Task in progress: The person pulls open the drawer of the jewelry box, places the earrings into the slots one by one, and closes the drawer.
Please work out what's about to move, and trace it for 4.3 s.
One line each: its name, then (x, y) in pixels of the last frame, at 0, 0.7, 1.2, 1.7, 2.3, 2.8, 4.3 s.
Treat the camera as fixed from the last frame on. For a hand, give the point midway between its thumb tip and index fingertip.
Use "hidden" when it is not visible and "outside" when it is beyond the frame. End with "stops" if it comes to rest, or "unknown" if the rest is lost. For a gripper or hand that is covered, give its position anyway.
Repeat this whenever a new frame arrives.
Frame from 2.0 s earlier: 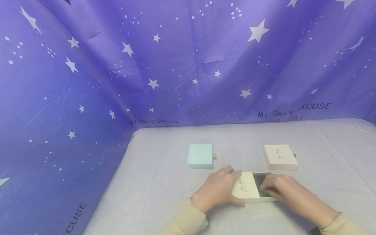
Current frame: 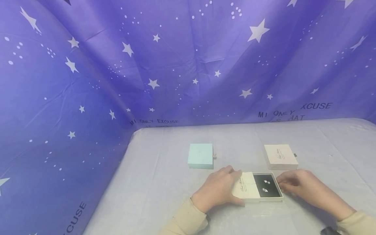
small cream jewelry box: (254, 187) (252, 186) (249, 186) (246, 187) (246, 187) (246, 187) (245, 162)
left hand: (248, 189) (248, 189) (248, 189) (248, 189) (248, 189) (249, 190) (248, 165)
right hand: (284, 188) (277, 187) (270, 187) (262, 188) (258, 178) (252, 187) (251, 163)

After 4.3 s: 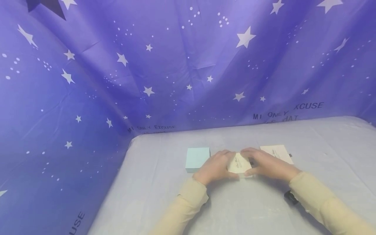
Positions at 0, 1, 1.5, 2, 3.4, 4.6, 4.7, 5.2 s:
mint green jewelry box: (197, 159) (197, 159) (197, 159) (199, 159) (201, 159) (226, 182) (228, 184) (232, 191)
left hand: (244, 166) (230, 160) (212, 159) (204, 160) (204, 161) (229, 184) (231, 186) (236, 193)
right hand: (247, 165) (238, 155) (224, 154) (213, 158) (216, 163) (244, 187) (245, 189) (251, 196)

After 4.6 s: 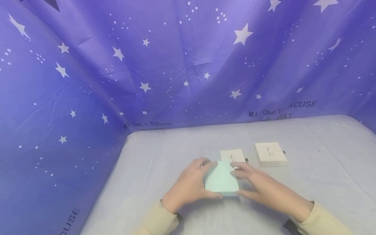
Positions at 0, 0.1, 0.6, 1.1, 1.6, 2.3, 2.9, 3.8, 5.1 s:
mint green jewelry box: (222, 178) (223, 180) (228, 187) (229, 190) (231, 190) (231, 190) (235, 190) (241, 190) (240, 190)
left hand: (225, 180) (226, 182) (231, 189) (231, 193) stops
right hand: (239, 183) (240, 185) (245, 192) (246, 193) (249, 184) (252, 192) (260, 190) (272, 191) (296, 159)

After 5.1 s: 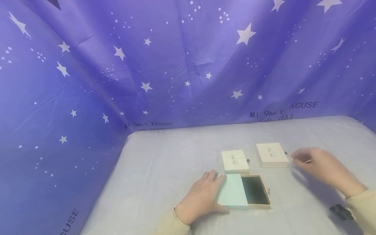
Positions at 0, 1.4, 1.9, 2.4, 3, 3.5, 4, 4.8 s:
small star earring: hidden hidden hidden (318, 151) (312, 149) (298, 154) (281, 160) (264, 176)

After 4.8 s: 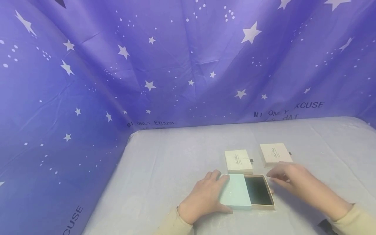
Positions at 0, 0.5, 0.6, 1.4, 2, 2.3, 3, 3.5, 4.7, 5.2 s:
small star earring: (268, 176) (258, 186) (256, 187) (256, 190) stops
right hand: (275, 181) (264, 191) (263, 192) (262, 194) (261, 195) (259, 189) (283, 165) (310, 152) unknown

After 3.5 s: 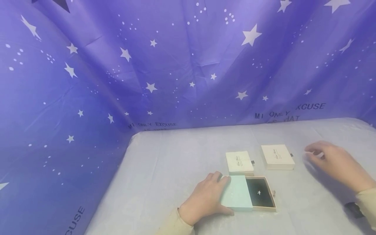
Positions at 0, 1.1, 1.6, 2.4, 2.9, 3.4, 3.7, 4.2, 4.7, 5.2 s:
small star earring: hidden hidden hidden hidden hidden (323, 157) (323, 156) (316, 153) (305, 158) (291, 163)

